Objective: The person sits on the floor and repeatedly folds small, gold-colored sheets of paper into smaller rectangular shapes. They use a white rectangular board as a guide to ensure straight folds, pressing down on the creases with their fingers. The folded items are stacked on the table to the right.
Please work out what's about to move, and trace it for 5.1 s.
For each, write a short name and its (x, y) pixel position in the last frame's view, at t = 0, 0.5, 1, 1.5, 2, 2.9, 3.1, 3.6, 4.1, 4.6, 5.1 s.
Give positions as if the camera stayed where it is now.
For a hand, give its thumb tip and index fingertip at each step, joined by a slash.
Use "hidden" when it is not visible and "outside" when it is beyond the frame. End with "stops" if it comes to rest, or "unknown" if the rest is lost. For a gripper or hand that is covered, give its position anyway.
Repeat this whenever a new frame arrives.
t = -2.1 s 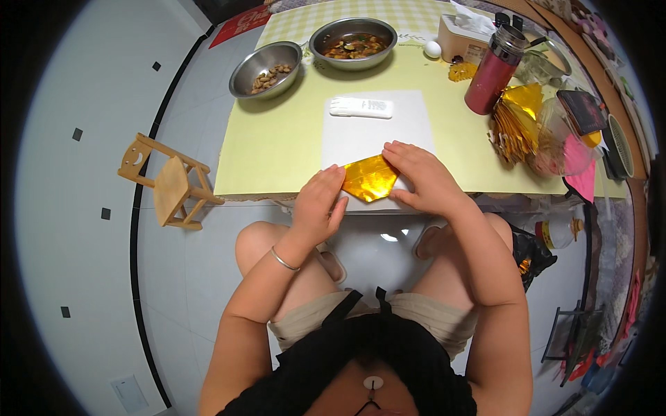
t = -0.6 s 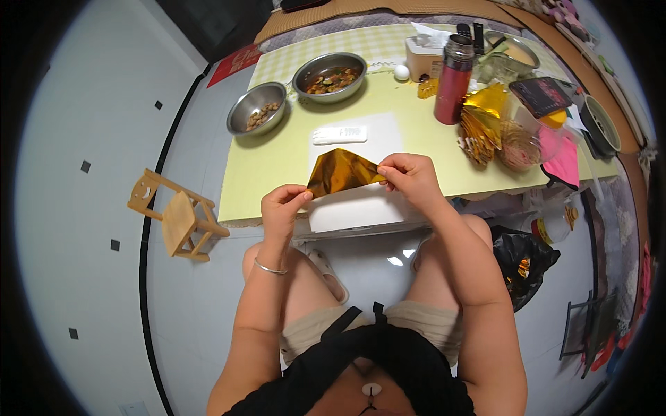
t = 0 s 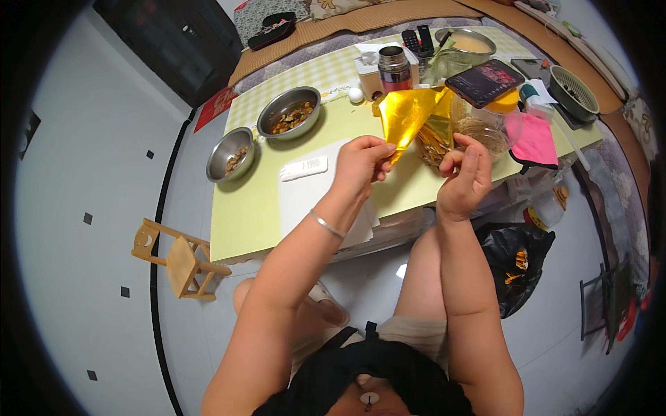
gold foil paper sheet: (406, 114) (434, 113) (429, 107) stops
gold foil paper sheet: (312, 196) (312, 196) (312, 196) (304, 211) (302, 195) (304, 194) (302, 192) (306, 197) (314, 197) (304, 199) (308, 206)
left hand: (393, 145)/(387, 148) (430, 128)/(431, 137) (321, 184)/(318, 186) (287, 242)/(290, 233) (288, 214)/(284, 219) (324, 232)/(322, 205) (331, 247)/(320, 206) (289, 200)/(282, 190) (289, 202)/(285, 195) (281, 204)/(283, 206) (289, 218)/(285, 222)
right hand: (473, 147)/(457, 135) (472, 146)/(456, 135) (364, 202)/(360, 188) (358, 222)/(354, 217) (348, 196)/(359, 194) (356, 187)/(359, 174) (331, 229)/(327, 198) (349, 192)/(348, 179) (351, 186)/(358, 164) (349, 174)/(351, 178) (356, 191)/(363, 198)

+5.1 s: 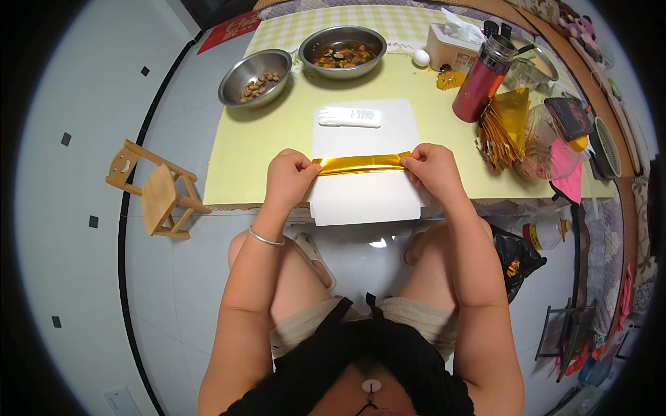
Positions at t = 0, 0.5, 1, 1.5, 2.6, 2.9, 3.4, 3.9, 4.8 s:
gold foil paper sheet: (360, 163) (360, 164) (358, 166) (363, 164) (357, 175) (355, 177) (348, 179) (333, 167) (357, 178)
left hand: (316, 168)/(309, 171) (340, 173)/(355, 156) (340, 190)/(342, 154) (357, 185)/(345, 167) (347, 185)/(350, 164) (343, 216)/(340, 209) (321, 191)/(320, 190) (308, 176)/(302, 179) (334, 187)/(337, 162)
right hand: (404, 159)/(410, 169) (387, 168)/(382, 146) (397, 175)/(397, 159) (392, 169)/(392, 166) (396, 203)/(388, 194) (388, 207)/(390, 201) (377, 168)/(383, 165) (355, 147)/(363, 145) (388, 164)/(397, 166)

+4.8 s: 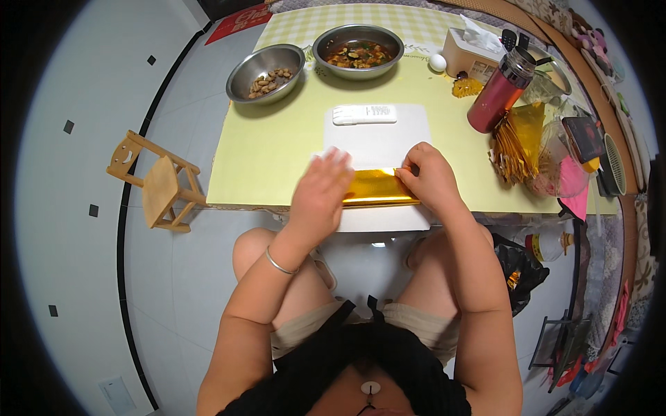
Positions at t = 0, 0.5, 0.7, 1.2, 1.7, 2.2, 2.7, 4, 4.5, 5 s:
gold foil paper sheet: (368, 184) (371, 184) (372, 184) (365, 186) (366, 184) (356, 176) (349, 167) (349, 185) (357, 188) (358, 184)
left hand: (344, 192)/(349, 167) (374, 231)/(364, 178) (374, 236)/(370, 184) (351, 240)/(343, 185) (349, 209)/(356, 189) (317, 184)/(320, 169) (365, 189)/(355, 196) (309, 209)/(322, 192) (329, 207)/(337, 195) (333, 183)/(329, 178)
right hand: (400, 171)/(409, 173) (401, 169)/(409, 170) (401, 170)/(408, 153) (386, 222)/(393, 174) (394, 204)/(393, 173) (398, 197)/(391, 183) (384, 176)/(395, 174) (381, 237)/(364, 202) (359, 216)/(369, 198) (360, 208)/(368, 195)

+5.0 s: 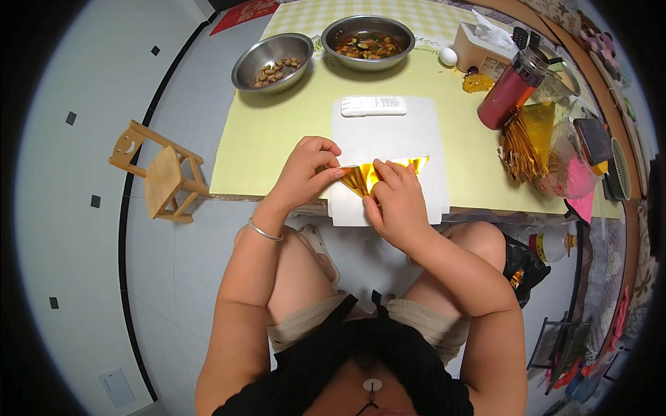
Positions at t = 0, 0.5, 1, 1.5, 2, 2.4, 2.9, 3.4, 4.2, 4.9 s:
gold foil paper sheet: (366, 177) (362, 176) (362, 178) (379, 182) (382, 187) (376, 183) (377, 183) (371, 137) (395, 156) (531, 126)
left hand: (340, 175)/(336, 170) (346, 171)/(336, 168) (347, 193)/(354, 174) (354, 167)/(352, 141) (361, 177)/(370, 160) (365, 228)/(373, 188) (346, 193)/(348, 171) (325, 155)/(324, 150) (339, 167)/(339, 160) (506, 130)/(502, 137)
right hand: (367, 201)/(376, 188) (369, 198)/(368, 166) (368, 197)/(368, 168) (407, 163)/(398, 128) (393, 178)/(380, 158) (390, 194)/(390, 152) (405, 187)/(401, 163) (418, 144)/(419, 141) (432, 156)/(428, 157) (446, 182)/(448, 195)

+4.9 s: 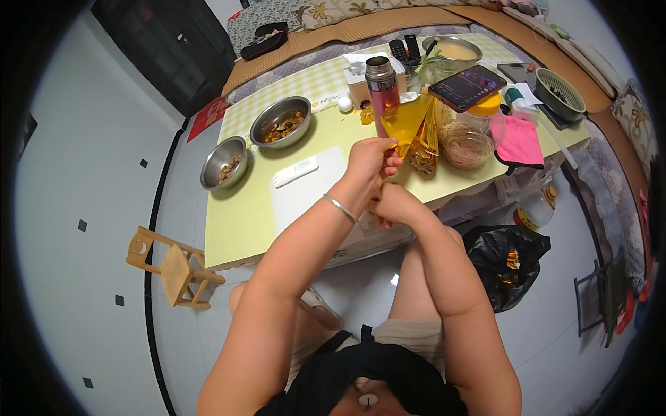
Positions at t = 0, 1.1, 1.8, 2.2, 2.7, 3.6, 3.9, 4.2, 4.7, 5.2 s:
gold foil paper sheet: (405, 121) (424, 112) stops
gold foil paper sheet: (307, 200) (300, 213) (292, 215) (300, 202) (299, 200) (297, 203) (302, 204) (302, 205) (298, 208) (305, 210)
left hand: (395, 137)/(394, 145) (289, 239)/(293, 235) (288, 226)/(285, 226) (287, 216)/(281, 223) (295, 219)/(300, 202) (288, 248)/(281, 220) (287, 208)/(278, 198) (281, 207)/(276, 206) (278, 214)/(281, 216) (289, 222)/(283, 227)
right hand: (366, 205)/(375, 215) (341, 247)/(329, 229) (333, 207)/(336, 205) (347, 188)/(359, 190) (349, 189)/(358, 191) (345, 225)/(350, 196) (341, 193)/(340, 183) (342, 186)/(346, 173) (343, 183)/(345, 188) (350, 193)/(358, 200)

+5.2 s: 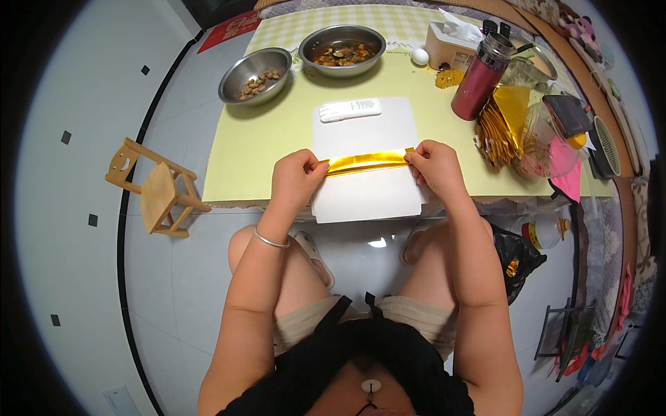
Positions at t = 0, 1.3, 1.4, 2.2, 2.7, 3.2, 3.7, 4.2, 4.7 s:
gold foil paper sheet: (366, 162) (367, 163) (362, 165) (377, 154) (370, 157) (371, 155) (374, 153) (387, 88) (356, 184)
left hand: (325, 167)/(315, 170) (365, 216)/(348, 162) (351, 219)/(331, 167) (362, 167)/(355, 157) (368, 194)/(363, 154) (372, 168)/(364, 165) (365, 159)/(359, 158) (344, 88)/(355, 86) (333, 165)/(344, 158)
right hand: (407, 155)/(413, 165) (397, 174)/(393, 151) (404, 171)/(397, 150) (390, 165)/(387, 141) (384, 173)/(383, 151) (383, 159)/(382, 157) (385, 153)/(384, 150) (400, 129)/(431, 96) (402, 192)/(395, 183)

